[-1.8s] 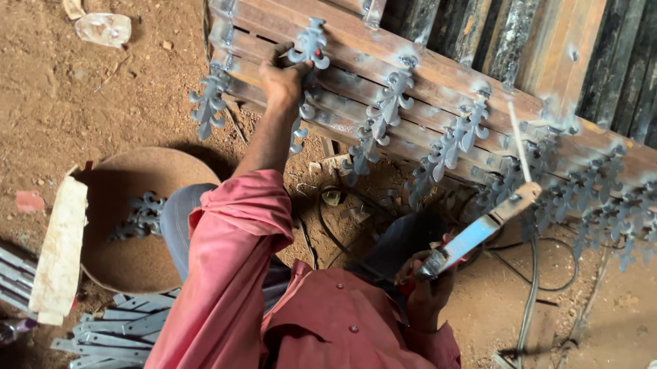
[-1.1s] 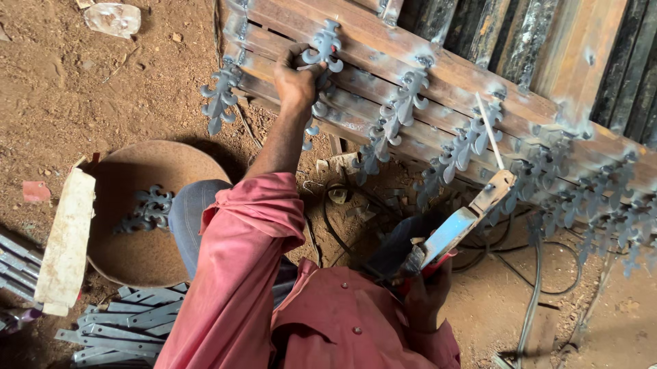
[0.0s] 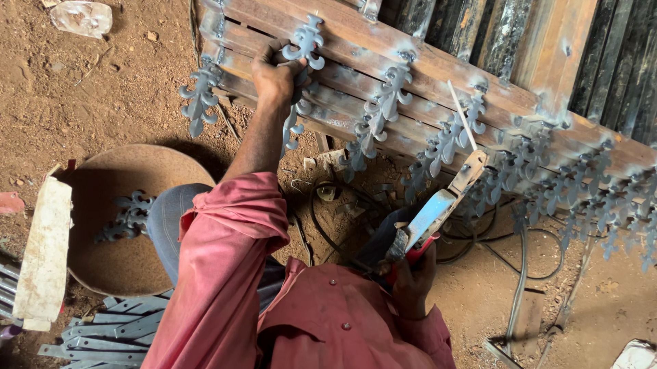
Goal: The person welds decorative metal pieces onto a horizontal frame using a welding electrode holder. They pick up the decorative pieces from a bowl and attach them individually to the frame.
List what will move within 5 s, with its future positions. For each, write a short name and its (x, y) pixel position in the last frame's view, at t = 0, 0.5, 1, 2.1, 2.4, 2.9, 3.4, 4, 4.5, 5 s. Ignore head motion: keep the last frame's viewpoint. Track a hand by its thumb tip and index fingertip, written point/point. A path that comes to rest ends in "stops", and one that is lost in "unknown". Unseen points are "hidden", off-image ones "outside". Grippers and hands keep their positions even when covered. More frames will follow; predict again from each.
red and blue welding electrode holder: (436, 213) (434, 213) (420, 189) (398, 132) (400, 131) (384, 117) (363, 100) stops
right hand: (398, 253)/(408, 234) (397, 254)/(404, 235) (400, 231)/(406, 217) (392, 191)/(409, 169) (393, 191)/(411, 169) (384, 178)/(403, 152) (373, 157)/(387, 131) stops

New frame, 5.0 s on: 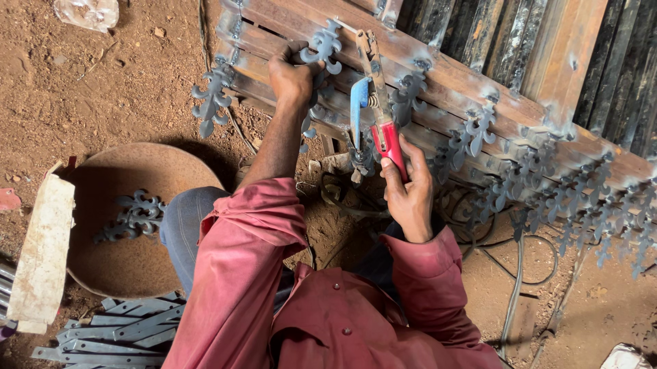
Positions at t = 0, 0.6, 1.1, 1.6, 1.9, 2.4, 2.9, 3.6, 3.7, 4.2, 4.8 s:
red and blue welding electrode holder: (377, 105) (387, 104) (381, 107) (379, 108) (393, 106) (379, 105) (382, 107) (389, 102) (385, 102) stops
left hand: (320, 64)/(307, 48) (320, 63)/(306, 45) (320, 64)/(307, 47) (320, 66)/(307, 49) (319, 65)/(307, 49) (316, 70)/(302, 57) (307, 68)/(291, 61) (316, 64)/(307, 45) (319, 66)/(307, 51) stops

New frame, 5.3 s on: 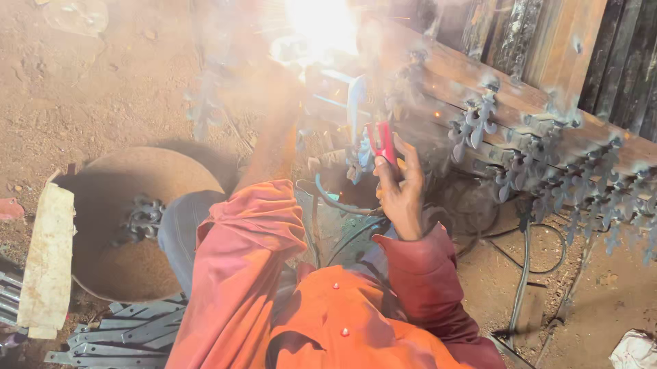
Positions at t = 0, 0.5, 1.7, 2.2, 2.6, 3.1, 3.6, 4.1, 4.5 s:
red and blue welding electrode holder: (373, 100) (372, 99) (365, 96) (365, 94) (371, 89) (366, 92) (369, 93) (368, 94) (355, 98)
left hand: (310, 57)/(296, 41) (308, 60)/(294, 44) (310, 67)/(299, 58) (306, 75)/(289, 70) (316, 61)/(301, 48) (313, 62)/(302, 49) (309, 66)/(298, 56) (315, 63)/(304, 65) (316, 64)/(306, 65)
right hand: (379, 161)/(391, 136) (378, 159)/(391, 136) (376, 152)/(387, 127) (375, 151)/(385, 128) (380, 150)/(389, 129) (376, 150)/(386, 128) (378, 149)/(388, 129) (377, 152)/(386, 131) (367, 155)/(378, 132)

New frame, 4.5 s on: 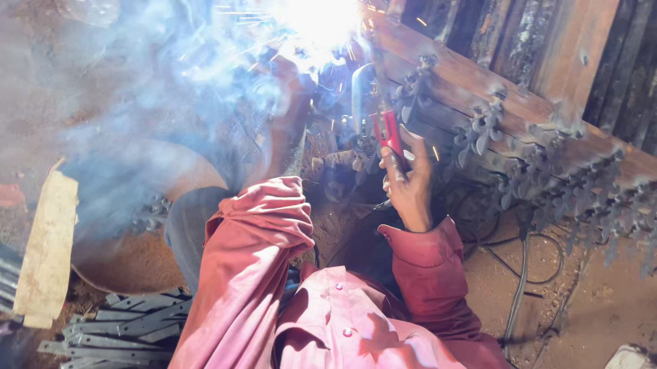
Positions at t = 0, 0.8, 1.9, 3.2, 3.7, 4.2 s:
red and blue welding electrode holder: (377, 92) (401, 193) (407, 188) (364, 190) (346, 160) (252, 130)
gray fleur-de-lis metal ornament: (323, 46) (289, 44) stops
gray fleur-de-lis metal ornament: hidden hidden (153, 214) (181, 32) (163, 23) (177, 42)
right hand: (384, 151)/(397, 129) (363, 232)/(373, 213) (335, 230)/(341, 209) (326, 224)/(341, 203) (285, 194)/(302, 184) (231, 170)/(236, 153)

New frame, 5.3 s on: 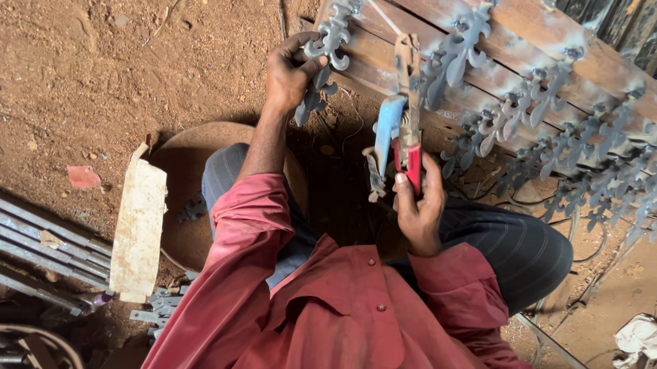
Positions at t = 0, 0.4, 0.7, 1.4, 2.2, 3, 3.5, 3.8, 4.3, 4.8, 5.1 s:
red and blue welding electrode holder: (406, 118) (406, 114) (404, 112) (406, 112) (396, 114) (392, 112) (391, 112) (391, 113) (389, 111) (390, 112) (400, 108)
left hand: (322, 59)/(317, 35) (324, 62)/(318, 37) (325, 63)/(319, 38) (325, 62)/(320, 38) (327, 64)/(322, 42) (330, 69)/(325, 44) (328, 72)/(323, 46) (327, 72)/(324, 51) (329, 68)/(319, 42) (325, 69)/(308, 53) (327, 66)/(317, 39)
right hand: (399, 177)/(416, 151) (402, 173)/(419, 147) (400, 173)/(417, 146) (402, 174)/(420, 146) (396, 171)/(414, 144) (395, 168)/(411, 140) (395, 165)/(411, 138) (395, 165)/(412, 137) (394, 165)/(410, 138) (394, 164)/(412, 137) (398, 166)/(416, 139)

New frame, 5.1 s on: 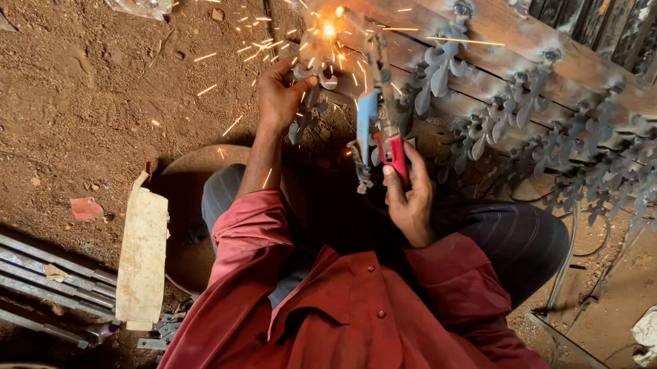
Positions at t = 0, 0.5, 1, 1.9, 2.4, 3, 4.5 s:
red and blue welding electrode holder: (383, 113) (378, 115) (378, 114) (378, 113) (380, 113) (387, 91) (376, 98)
right hand: (386, 168)/(401, 141) (386, 169)/(399, 142) (385, 169)/(397, 140) (387, 167)/(398, 140) (386, 166)/(401, 138) (401, 155)/(416, 124) (395, 157)/(405, 127)

